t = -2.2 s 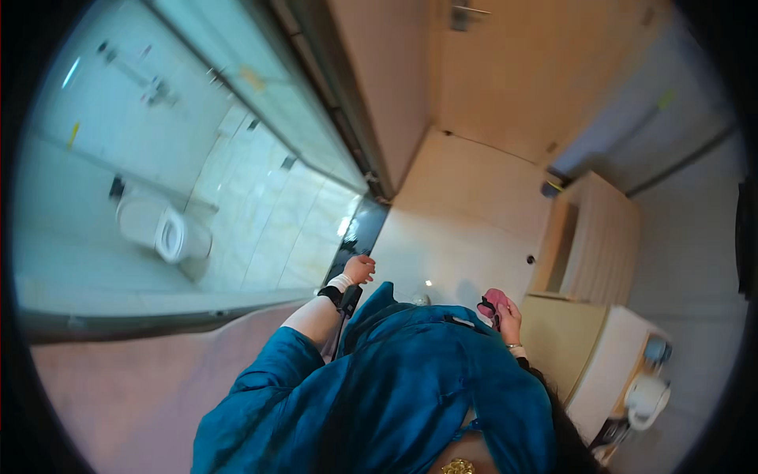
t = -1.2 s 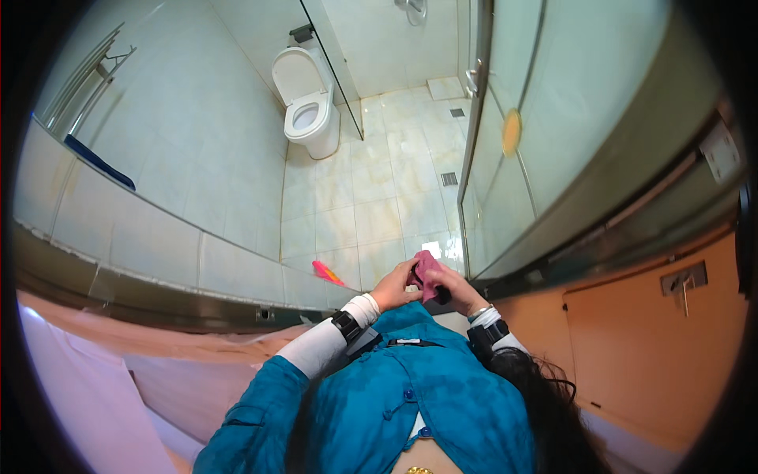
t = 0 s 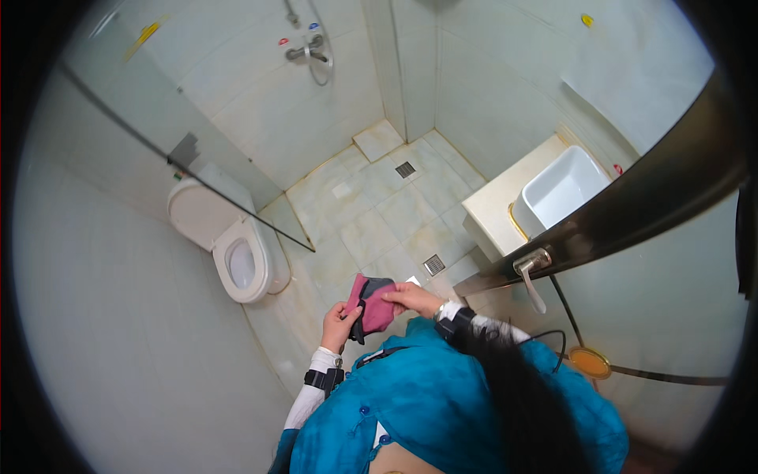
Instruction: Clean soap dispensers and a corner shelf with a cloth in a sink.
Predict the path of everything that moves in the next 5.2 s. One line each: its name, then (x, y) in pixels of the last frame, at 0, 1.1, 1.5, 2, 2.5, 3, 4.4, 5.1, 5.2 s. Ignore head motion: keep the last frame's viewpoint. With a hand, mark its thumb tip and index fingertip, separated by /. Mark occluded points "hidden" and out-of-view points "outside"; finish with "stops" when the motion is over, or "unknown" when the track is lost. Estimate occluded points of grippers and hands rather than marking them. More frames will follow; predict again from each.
pink and dark gray cloth: (371, 305) (407, 163) (450, 167) (490, 152) (515, 147) (581, 204) (587, 224) stops
frosted glass door with dark frame: (589, 363) (579, 321) (577, 383) (543, 443) (518, 472) outside (640, 373) stops
left hand: (360, 307)/(359, 307) (407, 154)/(407, 154) (454, 158)/(455, 159) (495, 143)/(497, 145) (520, 137)/(523, 138) (582, 193)/(583, 194) (589, 208)/(590, 214) stops
right hand: (383, 295)/(378, 299) (490, 263)/(489, 268) (440, 290)/(441, 300) (428, 376)/(423, 383) (420, 411)/(391, 422) (437, 375)/(416, 389) (624, 192)/(628, 191) (595, 228)/(591, 229) (601, 230)/(596, 230)

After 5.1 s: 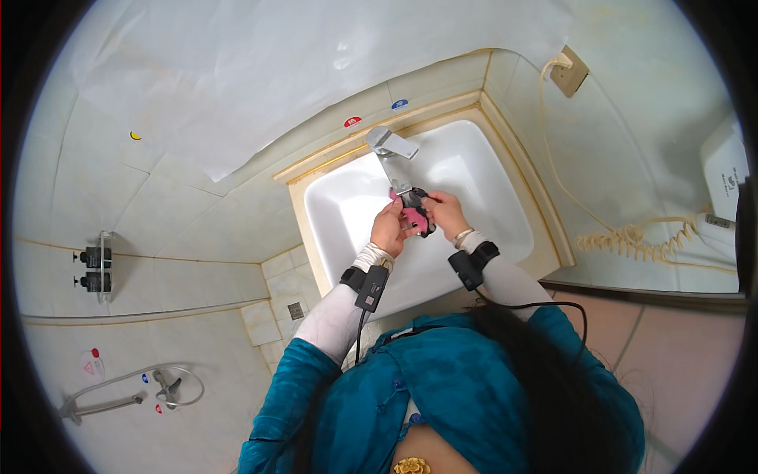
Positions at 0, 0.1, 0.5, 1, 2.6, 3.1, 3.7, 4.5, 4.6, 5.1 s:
pink and dark gray cloth: (415, 212) (419, 210) (412, 222) (402, 223) (423, 205) (437, 217) (415, 246) (419, 229) (422, 224) (407, 222)
black pump soap dispenser: (96, 257) (96, 257) (96, 257) (96, 257) (96, 257) (96, 257) (99, 244) (262, 230) (360, 223) (392, 213)
left hand: (397, 199)/(410, 200) (395, 198)/(409, 199) (392, 200)/(392, 199) (396, 202)/(407, 201) (357, 205)/(358, 201) (111, 253)/(104, 254) (91, 235)/(88, 242) (241, 216)/(245, 202) (347, 209)/(348, 199) (395, 201)/(394, 200)
right hand: (422, 197)/(421, 197) (428, 192)/(425, 193) (424, 197)/(421, 194) (397, 199)/(396, 195) (420, 180)/(407, 191) (438, 196)/(431, 201) (418, 225)/(412, 231) (428, 207)/(422, 210) (429, 202)/(422, 205) (406, 223)/(411, 196)

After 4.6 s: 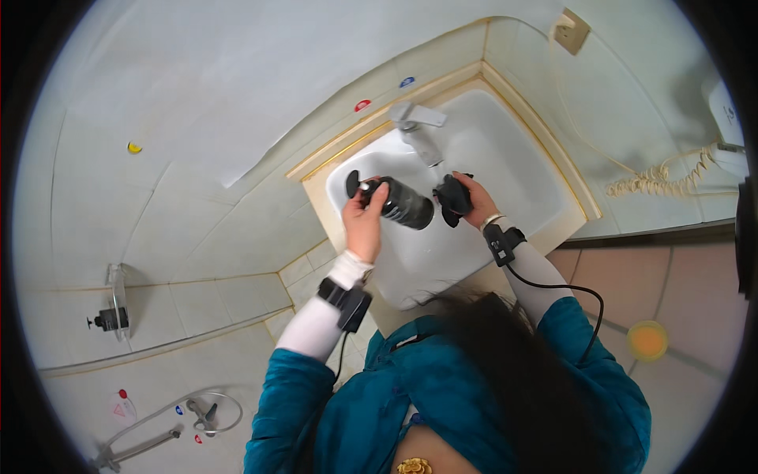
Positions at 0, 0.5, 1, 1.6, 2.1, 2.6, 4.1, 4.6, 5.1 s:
pink and dark gray cloth: (452, 197) (438, 197) (444, 187) (433, 187) (430, 184) (426, 197) (439, 202) (434, 196) (454, 198)
black pump soap dispenser: (398, 201) (421, 190) (431, 191) (421, 190) (423, 191) (422, 198) (426, 196) (422, 197) (436, 196)
left hand: (382, 188)/(380, 180) (422, 177)/(419, 177) (434, 188)/(425, 175) (426, 196)/(421, 178) (418, 185)/(409, 182) (399, 185)/(405, 190) (424, 194)/(419, 183) (432, 199)/(421, 185) (450, 204)/(444, 185)
right hand: (457, 173)/(448, 177) (437, 198)/(438, 170) (446, 174)/(442, 167) (441, 198)/(430, 179) (438, 198)/(435, 174) (431, 216)/(421, 185) (435, 198)/(429, 168) (434, 199)/(430, 186) (447, 193)/(442, 179)

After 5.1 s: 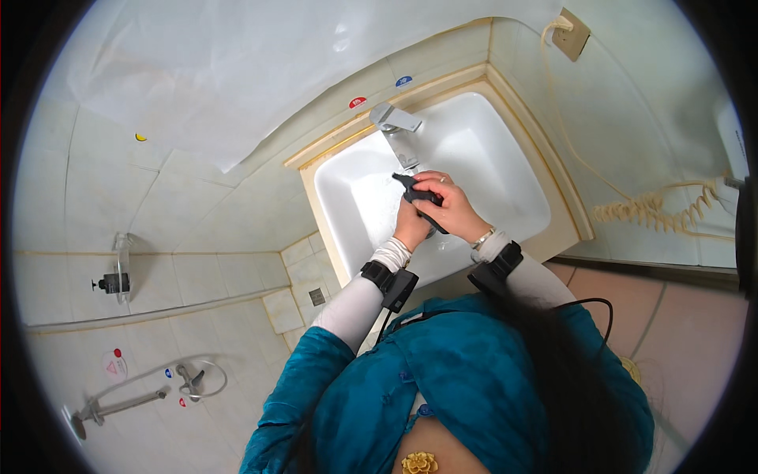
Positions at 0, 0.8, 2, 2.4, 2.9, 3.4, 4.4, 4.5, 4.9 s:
pink and dark gray cloth: (426, 204) (435, 194) (425, 189) (411, 195) (420, 208) (434, 222) (435, 212) (432, 211) (426, 217)
black pump soap dispenser: (417, 199) (411, 188) (419, 183) (409, 193) (409, 198) (408, 193) (408, 196) (405, 194) (401, 183)
left hand: (432, 208)/(427, 188) (423, 179)/(413, 177) (410, 174)/(417, 178) (395, 183)/(404, 188) (396, 187)/(397, 187) (398, 178)/(402, 183) (393, 178)/(407, 184) (391, 177)/(405, 182) (409, 190)/(394, 169)
right hand: (419, 198)/(416, 183) (435, 181)/(434, 167) (430, 199)/(423, 181) (421, 207)/(415, 190) (421, 201)/(419, 180) (429, 184)/(429, 189) (423, 182)/(424, 179) (423, 180)/(425, 176) (424, 182)/(419, 185)

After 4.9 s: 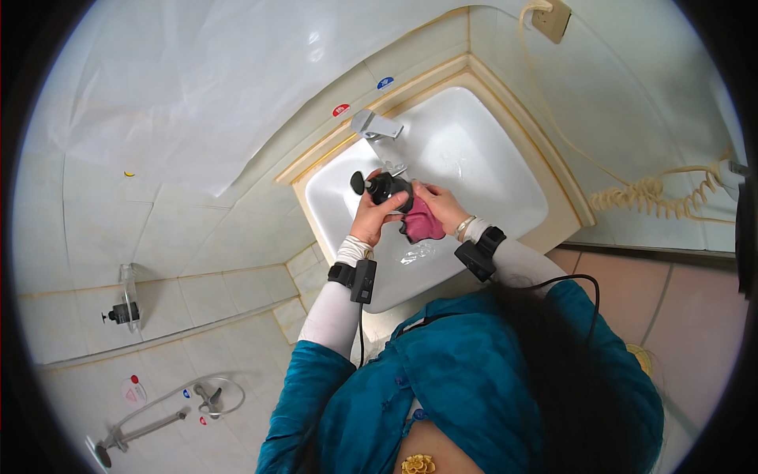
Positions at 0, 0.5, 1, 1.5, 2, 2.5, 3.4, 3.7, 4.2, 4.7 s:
pink and dark gray cloth: (422, 219) (399, 192) (436, 206) (419, 206) (441, 201) (444, 210) (426, 225) (436, 217) (420, 197) (398, 205)
black pump soap dispenser: (390, 191) (384, 199) (351, 193) stops
black pump soap dispenser: (123, 313) (123, 313) (123, 313) (123, 313) (123, 313) (130, 306) (163, 291) (357, 246) (399, 194) (384, 198)
left hand: (400, 194)/(383, 174) (405, 204)/(389, 190) (368, 201)/(348, 182) (343, 224)/(321, 206) (151, 313)/(148, 313) (115, 307)/(114, 315) (145, 297)/(143, 285) (348, 243)/(338, 223) (418, 199)/(406, 184) (396, 201)/(392, 182)
right hand: (416, 184)/(411, 186) (395, 204)/(390, 196) (422, 187)/(422, 178) (416, 204)/(412, 192) (442, 200)/(441, 189) (443, 214)/(441, 204) (425, 225)/(428, 217) (437, 205)/(436, 202) (417, 191)/(415, 182) (397, 206)/(388, 190)

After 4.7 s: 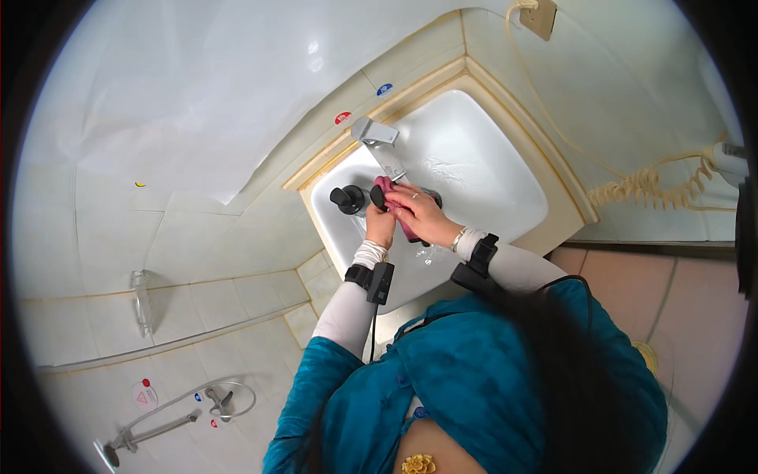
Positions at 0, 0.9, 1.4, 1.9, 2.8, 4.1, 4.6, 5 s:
pink and dark gray cloth: (400, 209) (408, 201) (422, 199) (429, 209) (419, 199) (415, 199) (415, 196) (420, 205)
left hand: (399, 205)/(394, 186) (409, 206)/(397, 185) (412, 213)/(395, 183) (417, 208)/(394, 178) (399, 199)/(391, 188) (389, 198)/(387, 193) (388, 194)/(397, 193) (395, 190)/(395, 185)
right hand: (399, 209)/(390, 194) (413, 198)/(407, 188) (403, 210)/(394, 197) (404, 194)/(396, 188) (412, 197)/(404, 184) (411, 205)/(403, 190) (409, 213)/(398, 193) (411, 200)/(410, 188)

